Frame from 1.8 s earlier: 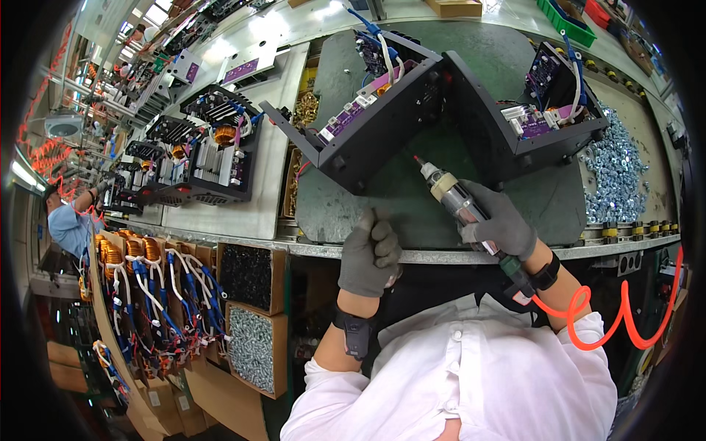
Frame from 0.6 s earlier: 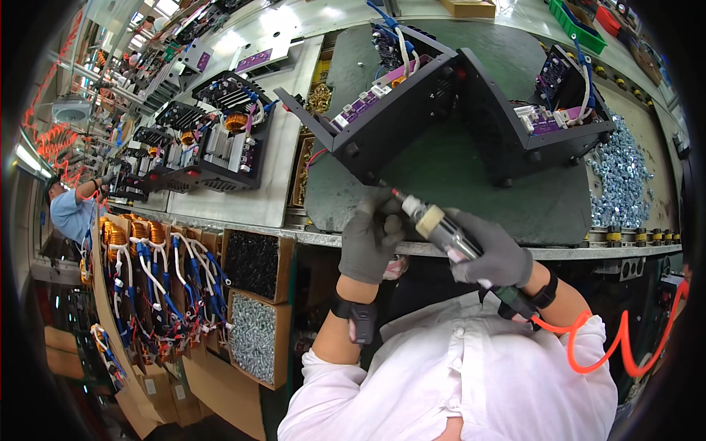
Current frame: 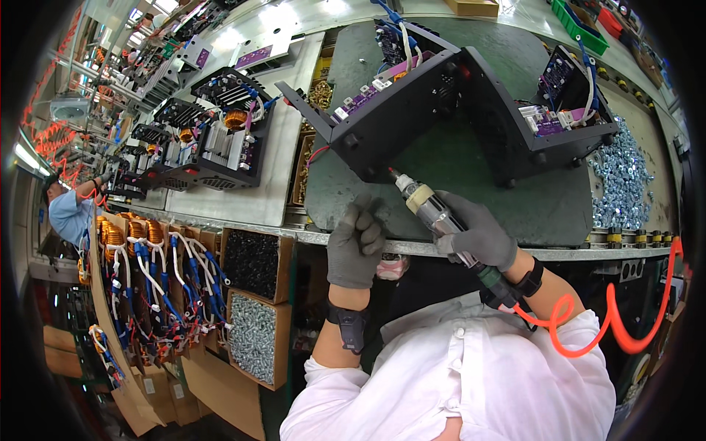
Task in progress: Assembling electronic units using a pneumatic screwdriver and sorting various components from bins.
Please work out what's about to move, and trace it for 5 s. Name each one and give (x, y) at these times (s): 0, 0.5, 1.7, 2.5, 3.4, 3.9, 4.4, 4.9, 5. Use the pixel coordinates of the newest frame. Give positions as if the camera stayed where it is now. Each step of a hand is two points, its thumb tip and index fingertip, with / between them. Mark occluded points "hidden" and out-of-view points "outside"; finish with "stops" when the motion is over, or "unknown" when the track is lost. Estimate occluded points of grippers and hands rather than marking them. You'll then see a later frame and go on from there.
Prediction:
pneumatic screwdriver with orange coiled hose: (445, 225) (472, 261) (495, 263) (565, 290) (571, 249) (568, 246) (562, 288) (550, 286) (548, 269)
left hand: (349, 205)/(367, 196) (362, 193)/(387, 198) (372, 194)/(393, 191) (513, 190)/(526, 202) (510, 204)/(517, 217) (504, 210)/(512, 218) (506, 195)/(518, 204) (505, 198)/(511, 206) (499, 200)/(508, 207)
right hand: (443, 246)/(431, 199) (486, 288)/(447, 243) (508, 294)/(469, 238) (565, 324)/(557, 263) (577, 269)/(562, 227) (573, 263)/(558, 225) (571, 316)/(548, 267) (548, 313)/(540, 257) (548, 296)/(542, 242)

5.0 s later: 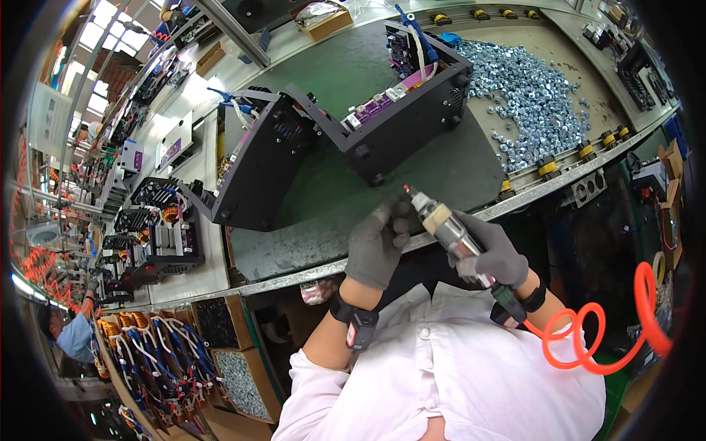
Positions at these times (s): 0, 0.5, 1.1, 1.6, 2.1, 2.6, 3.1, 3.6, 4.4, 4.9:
pneumatic screwdriver with orange coiled hose: (458, 241) (458, 244) (466, 255) (466, 259) (459, 246) (449, 232) (460, 261) (458, 245) (460, 252) (466, 260)
left hand: (379, 201)/(395, 201) (369, 190)/(386, 197) (369, 188)/(388, 190) (371, 188)/(391, 197) (366, 189)/(381, 198) (352, 199)/(369, 191) (367, 190)/(386, 193) (374, 190)/(392, 186) (357, 185)/(376, 182) (370, 181)/(386, 187)
right hand: (464, 269)/(446, 217) (474, 269)/(444, 223) (486, 285)/(448, 243) (483, 289)/(449, 243) (468, 279)/(445, 222) (453, 258)/(437, 210) (476, 290)/(443, 245) (466, 281)/(448, 215) (475, 281)/(439, 226) (481, 294)/(449, 236)

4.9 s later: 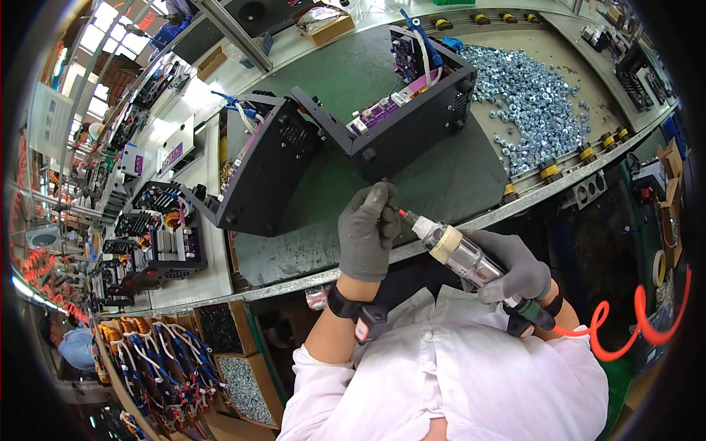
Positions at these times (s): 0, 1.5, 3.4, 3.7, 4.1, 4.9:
pneumatic screwdriver with orange coiled hose: (472, 262) (485, 204) (505, 117) (532, 119) (545, 117) (514, 128)
black electronic chassis with purple board: (260, 165) (262, 162) (263, 202) (284, 192) stops
left hand: (376, 185)/(393, 191) (192, 183)/(203, 192) (280, 241)/(265, 199) (294, 222)/(282, 195) (251, 242)/(246, 235) (229, 233)/(232, 226)
right hand: (488, 296)/(455, 240) (448, 171)/(455, 124) (515, 100)/(508, 86) (535, 101)/(531, 87) (546, 98)/(543, 88) (511, 109)/(510, 98)

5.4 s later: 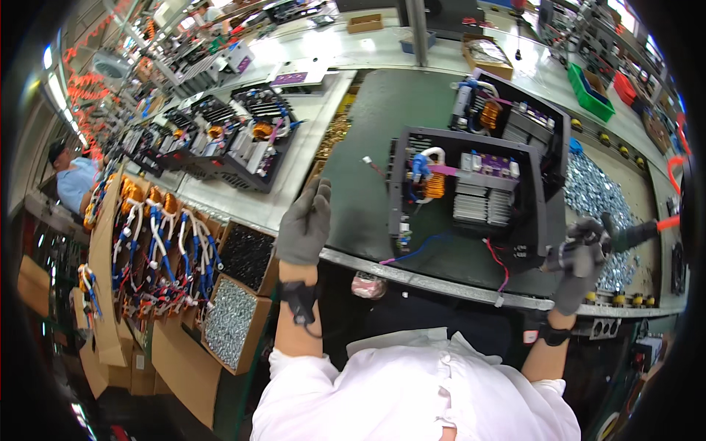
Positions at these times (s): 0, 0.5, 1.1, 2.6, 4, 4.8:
pneumatic screwdriver with orange coiled hose: (590, 246) (627, 293) (586, 284) (471, 68) (637, 245) (599, 58)
left hand: (306, 192)/(315, 179) (439, 241)/(466, 262) (449, 216)/(468, 227) (433, 167)/(422, 142) (457, 191)/(481, 204) (466, 102)/(459, 100)
right hand: (583, 240)/(597, 219) (630, 298)/(656, 260) (586, 287)/(630, 232) (448, 88)/(443, 75) (617, 242)/(629, 178) (575, 55)/(575, 49)

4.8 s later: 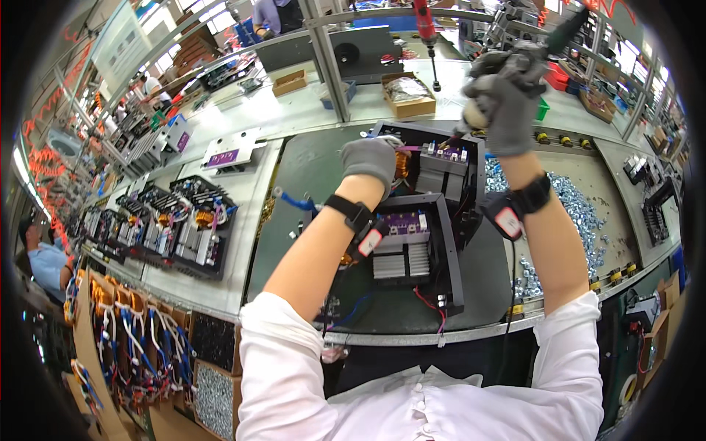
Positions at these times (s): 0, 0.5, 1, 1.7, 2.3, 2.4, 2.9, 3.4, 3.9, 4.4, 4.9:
pneumatic screwdriver with orange coiled hose: (510, 79) (433, 78) (437, 73) (448, 75) (472, 77) (475, 73) (488, 78) (528, 70) (564, 330) (551, 371) (554, 366)
small brass screws: hidden hidden hidden hidden hidden hidden hidden (252, 214) (304, 229) (417, 312) (424, 307)
left hand: (382, 160)/(376, 159) (384, 158)/(376, 156) (400, 158)/(386, 157) (417, 172)/(400, 172) (251, 184)/(254, 188) (265, 207)/(267, 201) (281, 214)/(280, 205) (243, 204)/(251, 201) (291, 228)/(310, 228) (402, 279)/(433, 279) (411, 273)/(435, 268)
right hand: (484, 83)/(483, 76) (417, 88)/(415, 83) (417, 86)/(419, 83) (430, 87)/(430, 82) (454, 84)/(452, 81) (457, 85)/(454, 80) (475, 85)/(471, 84) (515, 67)/(504, 50) (582, 346)/(626, 280) (546, 385)/(602, 347) (542, 367)/(596, 340)

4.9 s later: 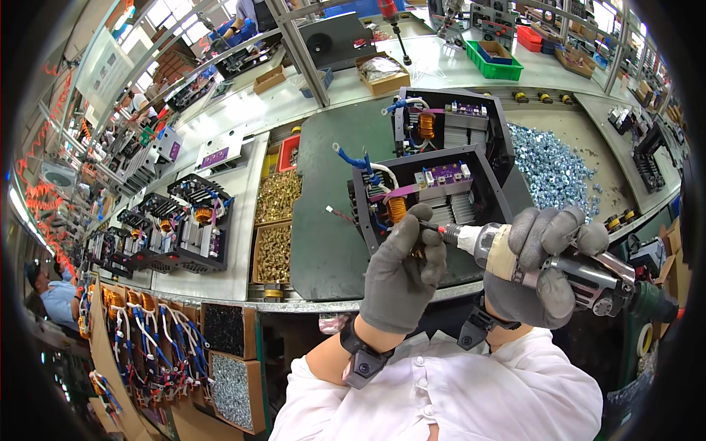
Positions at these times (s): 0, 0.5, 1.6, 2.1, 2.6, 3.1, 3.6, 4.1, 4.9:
pneumatic screwdriver with orange coiled hose: (557, 272) (597, 225) (547, 129) (457, 77) (459, 82) (498, 101) (507, 105) (438, 66) (396, 67)
left hand: (400, 216)/(424, 210) (328, 169)/(333, 168) (421, 177)/(402, 179) (404, 177)/(389, 175) (399, 174)/(384, 168) (408, 175)/(392, 169) (409, 179)/(390, 172) (396, 162)/(379, 168) (346, 123)/(350, 123)
right hand: (545, 277)/(593, 234) (605, 234)/(639, 186) (498, 131)/(487, 120) (441, 117)/(451, 107) (443, 119)/(451, 94) (459, 125)/(467, 114) (469, 119)/(457, 117) (429, 104)/(435, 82) (403, 106)/(407, 82)

